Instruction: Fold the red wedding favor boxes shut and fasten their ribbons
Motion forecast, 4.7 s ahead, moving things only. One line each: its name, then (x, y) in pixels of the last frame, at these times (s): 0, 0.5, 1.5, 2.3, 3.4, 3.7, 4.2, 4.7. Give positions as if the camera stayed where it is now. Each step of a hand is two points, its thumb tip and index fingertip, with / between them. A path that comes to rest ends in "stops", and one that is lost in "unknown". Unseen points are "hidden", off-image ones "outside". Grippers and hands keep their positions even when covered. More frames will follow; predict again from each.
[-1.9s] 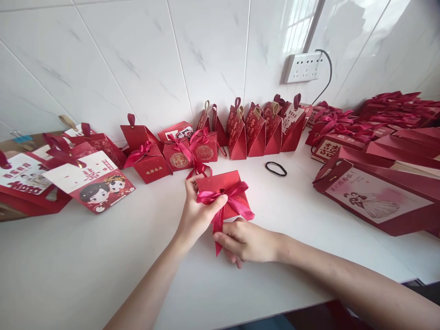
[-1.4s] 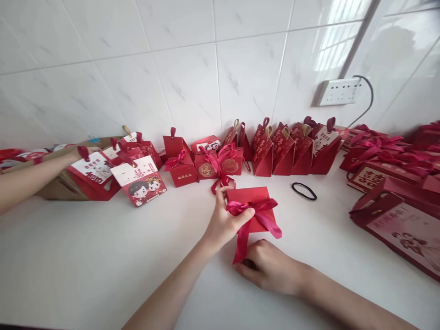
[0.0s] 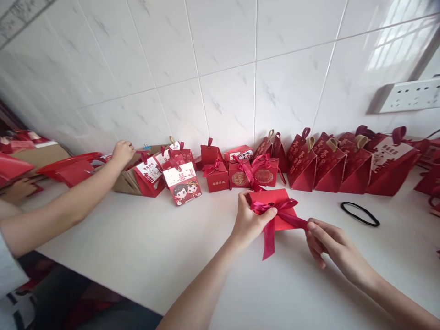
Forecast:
red hexagonal favor box with ribbon bow: (271, 210) (273, 210) (289, 215) (297, 218) (302, 219) (303, 223) (304, 218) (299, 218)
left hand: (276, 207)/(255, 195) (277, 209)/(256, 197) (288, 215)/(267, 196) (280, 208)/(271, 207) (274, 209)/(263, 223) (276, 208)/(268, 218) (302, 236)/(296, 254) (269, 207)/(261, 219)
right hand: (304, 219)/(317, 246) (298, 225)/(317, 252) (328, 203)/(329, 230) (312, 222)/(318, 228) (309, 234)/(317, 198) (296, 246)/(308, 192) (291, 244)/(326, 197) (293, 241)/(318, 193)

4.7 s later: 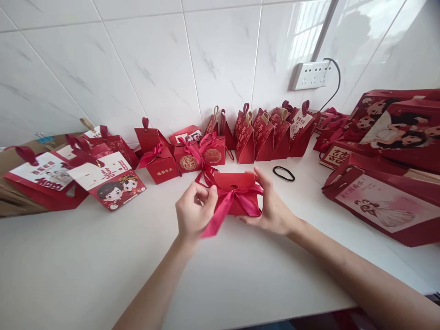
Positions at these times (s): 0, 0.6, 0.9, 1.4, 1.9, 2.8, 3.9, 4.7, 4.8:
red hexagonal favor box with ribbon bow: (235, 194) (230, 192) (172, 162) (162, 178) (141, 184) stops
red favor box with pink wedding picture: (382, 204) (382, 204) (382, 204) (382, 204) (382, 204) (426, 208) (225, 210) (235, 221) (237, 224)
left hand: (212, 189)/(206, 203) (231, 213)/(206, 171) (189, 181)/(134, 173) (173, 188)/(137, 186) (185, 193)/(176, 171) (211, 197)/(217, 198) (213, 189)/(215, 192) (221, 194)/(228, 195) (227, 203)/(238, 197)
right hand: (236, 215)/(251, 166) (240, 207)/(237, 192) (242, 210)/(238, 189) (242, 211)/(236, 190) (243, 211)/(237, 192) (318, 159)/(333, 145) (239, 201)/(235, 193) (243, 213)/(253, 179) (240, 217)/(249, 196)

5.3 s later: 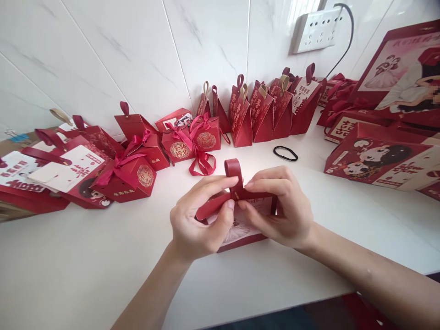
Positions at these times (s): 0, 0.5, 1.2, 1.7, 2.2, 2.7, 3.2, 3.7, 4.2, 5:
red favor box with pink wedding picture: (239, 220) (240, 223) (239, 224) (239, 224) (240, 223) (241, 224) (243, 225) (243, 226) (243, 225) (241, 171)
left hand: (227, 199)/(242, 183) (231, 199)/(242, 183) (227, 198)/(242, 183) (228, 200)/(240, 180) (229, 198)/(240, 182) (229, 198)/(243, 180) (230, 200)/(241, 179) (230, 203)/(241, 181) (231, 202)/(240, 179) (223, 189)/(229, 170)
right hand: (240, 199)/(245, 193) (242, 202)/(248, 193) (242, 199)/(239, 196) (249, 197)/(236, 197) (246, 194)/(251, 183) (243, 196)/(251, 181) (241, 199)/(240, 201) (241, 196)/(246, 208) (244, 195)/(252, 210) (248, 160)/(237, 160)

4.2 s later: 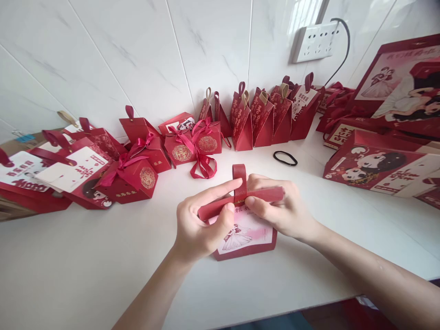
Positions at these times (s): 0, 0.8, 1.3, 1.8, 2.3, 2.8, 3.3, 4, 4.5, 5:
red favor box with pink wedding picture: (243, 227) (242, 175) (261, 193) (256, 189) (247, 159) (236, 187) (155, 161) (136, 178) stops
red favor box with cartoon couple and cream flap: (379, 165) (379, 165) (379, 165) (379, 165) (379, 165) (379, 165) (379, 165) (379, 165) (416, 159) (312, 155)
left hand: (232, 204)/(241, 182) (224, 192)/(230, 173) (238, 216)/(222, 171) (246, 216)/(215, 162) (214, 194)/(170, 155) (241, 202)/(231, 173) (159, 175)/(128, 162) (195, 189)/(184, 177) (201, 185)/(196, 173) (215, 186)/(214, 177)
right hand: (244, 198)/(252, 212) (249, 164)/(238, 163) unknown

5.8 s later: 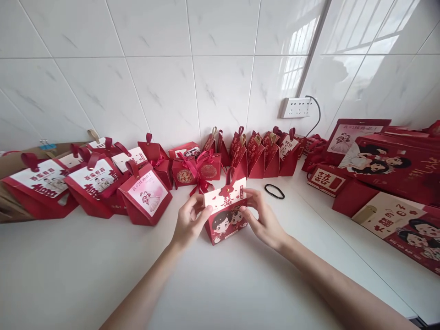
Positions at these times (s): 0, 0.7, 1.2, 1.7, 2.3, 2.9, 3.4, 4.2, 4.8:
red favor box with cartoon couple and cream flap: (226, 213) (236, 241) (237, 241) (236, 242) (231, 238) stops
left hand: (213, 205)/(211, 204) (232, 226)/(231, 228) (231, 225)/(235, 218) (232, 224)/(236, 223) (216, 217)/(219, 208) (226, 219)/(235, 217) (220, 216)/(236, 212) (222, 215)/(234, 214) (220, 216)/(234, 208)
right hand: (242, 207)/(241, 193) (251, 225)/(243, 224) (243, 224)/(240, 220) (241, 226)/(239, 217) (243, 219)/(236, 217) (244, 222)/(232, 218) stops

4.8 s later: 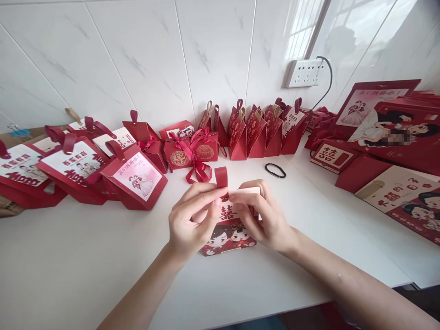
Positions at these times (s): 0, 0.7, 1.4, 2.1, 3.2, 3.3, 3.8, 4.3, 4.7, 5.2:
red favor box with cartoon couple and cream flap: (228, 225) (228, 225) (228, 225) (229, 226) (233, 231) (233, 231) (235, 233) stops
left hand: (216, 198)/(231, 189) (216, 198)/(232, 189) (214, 198)/(231, 189) (218, 198)/(230, 189) (223, 201)/(240, 199) (223, 201)/(240, 199) (227, 205)/(245, 200) stops
right hand: (244, 203)/(228, 202) (244, 202)/(228, 201) (243, 203)/(227, 202) (243, 203)/(227, 201) (237, 200)/(242, 199) (237, 201)/(244, 194) (236, 206)/(243, 201) stops

